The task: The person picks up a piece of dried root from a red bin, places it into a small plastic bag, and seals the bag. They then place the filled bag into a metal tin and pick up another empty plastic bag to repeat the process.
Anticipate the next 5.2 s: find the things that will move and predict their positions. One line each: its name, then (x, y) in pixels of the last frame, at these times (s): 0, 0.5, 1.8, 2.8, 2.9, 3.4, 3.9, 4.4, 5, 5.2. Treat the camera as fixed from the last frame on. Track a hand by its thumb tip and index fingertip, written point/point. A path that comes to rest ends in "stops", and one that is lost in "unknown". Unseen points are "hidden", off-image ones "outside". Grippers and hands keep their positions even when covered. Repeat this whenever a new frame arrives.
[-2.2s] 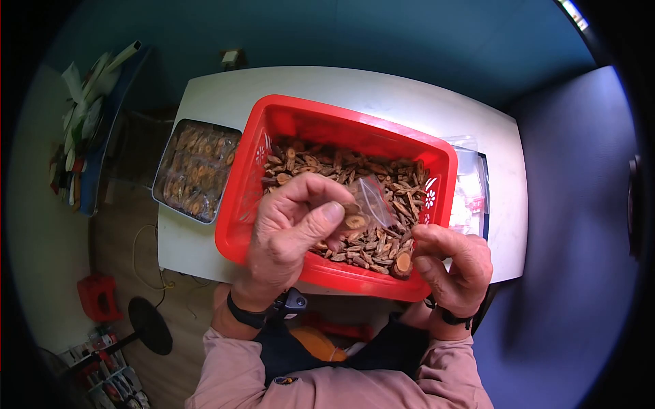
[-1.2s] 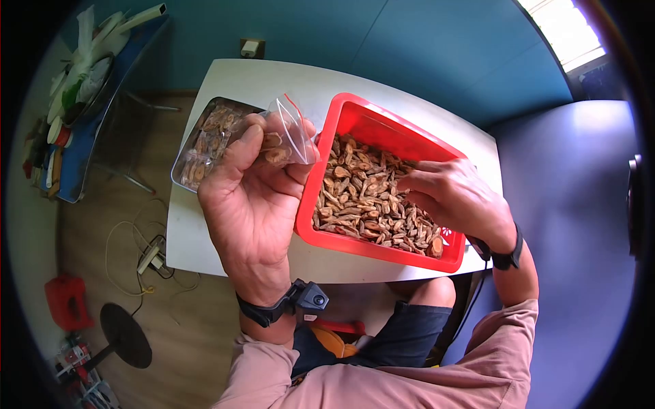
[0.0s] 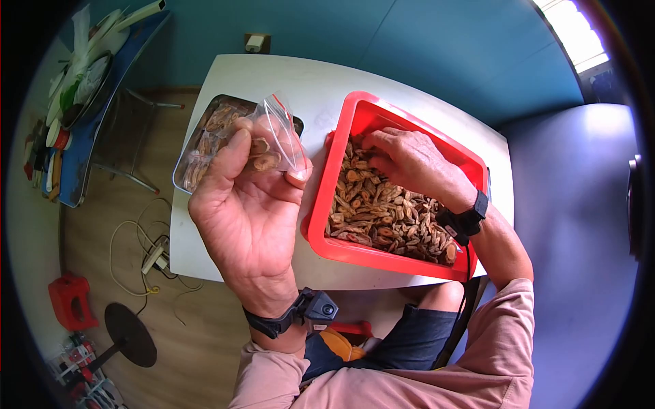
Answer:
small clear zip bag with root slices: (273, 139) (275, 139) (305, 140) (480, 242) (480, 242) (479, 242) (478, 244) (478, 252) (484, 284) (475, 328)
pale dried root piece: hidden hidden (353, 159) (493, 244) (489, 243) (484, 235) hidden hidden hidden hidden
left hand: (226, 140)/(238, 124) (228, 139)/(240, 124) (264, 137)/(277, 120) (472, 219)/(474, 221) (471, 220)/(474, 222) (470, 225)/(474, 223) (477, 232)/(478, 225) (480, 246)/(482, 230) (488, 287)/(488, 263) (478, 333)/(480, 309)
right hand: (376, 163)/(370, 151) (352, 176)/(348, 162) (362, 160)/(361, 159) (500, 246)/(496, 239) (497, 245)/(492, 238) (489, 238)/(488, 239) (490, 243)/(491, 232) (489, 256)/(497, 251) (498, 291)/(503, 287) (489, 330)/(492, 327)

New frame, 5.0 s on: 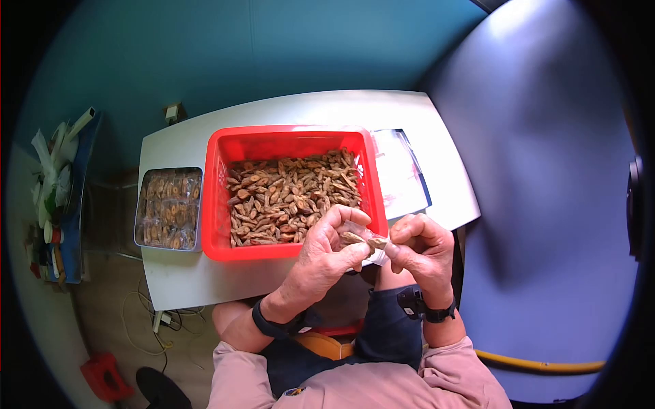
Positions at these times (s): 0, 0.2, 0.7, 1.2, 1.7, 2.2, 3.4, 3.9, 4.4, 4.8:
small clear zip bag with root slices: (366, 244) (382, 293) (376, 384) (374, 383) (382, 384) (383, 375) (387, 376) stops
left hand: (370, 246)/(368, 222) (387, 298)/(384, 271) (380, 390)/(376, 365) (380, 392)/(376, 366) (383, 378)/(382, 373) (385, 374)/(382, 368) (390, 378)/(384, 375) (394, 379)/(389, 377) (390, 376)/(388, 373) (385, 373)/(384, 370)
right hand: (390, 246)/(397, 239) (400, 291)/(408, 288) (388, 375)/(388, 373) (383, 375)/(385, 374) (390, 376)/(392, 374) (389, 365)/(392, 365) (393, 373)/(393, 368) (395, 373)/(395, 366) (388, 376)/(392, 372) (392, 367)/(391, 366)

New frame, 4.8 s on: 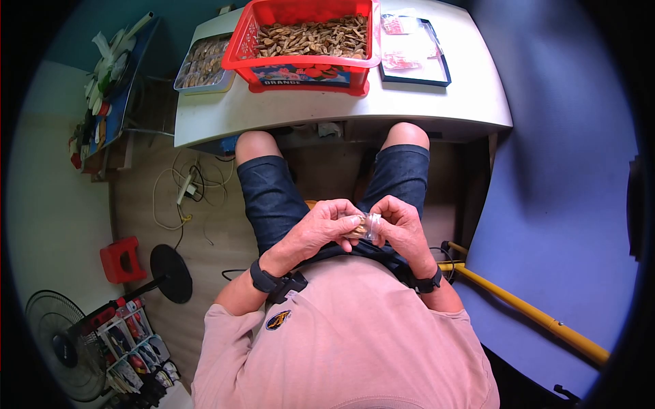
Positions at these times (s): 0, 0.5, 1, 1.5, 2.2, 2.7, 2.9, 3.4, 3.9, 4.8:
small clear zip bag with root slices: (364, 227) (362, 225) (335, 230) (311, 205) (167, 77) (186, 62) (192, 62) (198, 64) (198, 66) (196, 61)
left hand: (359, 216)/(362, 221) (358, 221)/(358, 223) (337, 224)/(338, 225) (320, 204)/(323, 206) (163, 81)/(167, 82) (182, 62)/(182, 65) (189, 61)/(188, 64) (196, 63)/(197, 66) (194, 69)/(193, 70) (192, 62)/(187, 61)
right hand: (370, 216)/(371, 218) (368, 216)/(368, 218) (357, 218)/(355, 218) (327, 201)/(329, 199) (405, 128)/(400, 123) (409, 116)/(409, 113) stops

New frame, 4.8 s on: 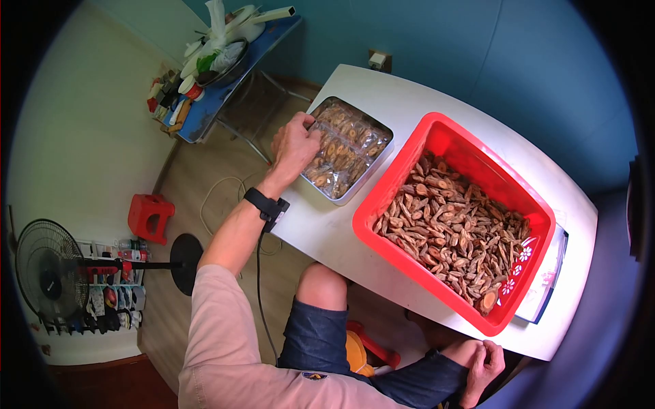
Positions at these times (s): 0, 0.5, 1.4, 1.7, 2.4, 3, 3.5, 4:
small clear zip bag with root slices: (321, 134) (191, 278) hidden hidden hidden hidden hidden hidden
left hand: (317, 133)/(310, 123) outside/(434, 358) unknown
right hand: (484, 345)/(485, 343) (481, 354)/(482, 352) (473, 362)/(474, 360) (473, 363)/(474, 360) (462, 366)/(464, 362) (509, 363)/(510, 357) (547, 300)/(544, 295) (534, 305)/(532, 304)

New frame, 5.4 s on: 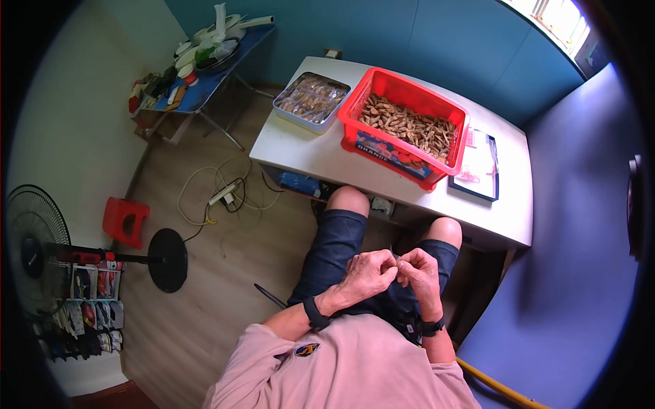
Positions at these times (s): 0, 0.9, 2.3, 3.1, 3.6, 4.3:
small empty clear zip bag: (396, 260) (401, 266) (397, 265) (392, 267) (393, 269) (401, 279)
left hand: (394, 267)/(391, 265) (399, 280)/(392, 274) (387, 273)/(385, 274) (389, 272)/(382, 275) (393, 276)/(385, 278) (398, 289)/(410, 264)
right hand: (399, 262)/(400, 262) (396, 268)/(398, 274) (394, 271)/(390, 275) (397, 274)/(396, 275) (398, 276)/(398, 276) (407, 277)/(404, 280)

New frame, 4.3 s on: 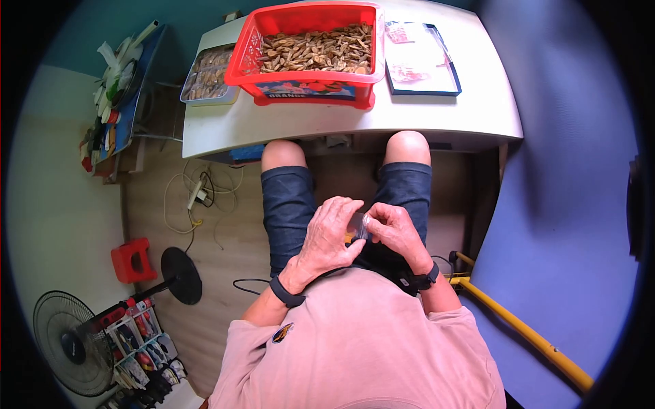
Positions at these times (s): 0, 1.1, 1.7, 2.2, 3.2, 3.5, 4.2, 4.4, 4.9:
small empty clear zip bag: (359, 225) (346, 234) (345, 238) (326, 222) (298, 68) (295, 52) (283, 39) (282, 39) (272, 40)
left hand: (359, 238)/(361, 207) (358, 243)/(351, 226) (347, 243)/(348, 225) (339, 224)/(335, 208) (308, 70)/(302, 55) (306, 48)/(297, 35) (289, 41)/(277, 35) (288, 40)/(277, 34) (280, 38)/(270, 32)
right hand: (367, 220)/(368, 223) (355, 246)/(351, 238) (350, 249)/(351, 243) (331, 229)/(333, 223) (310, 59)/(303, 38) (307, 2)/outside (281, 43)/(276, 37) (284, 42)/(280, 36) (289, 21)/(282, 15)

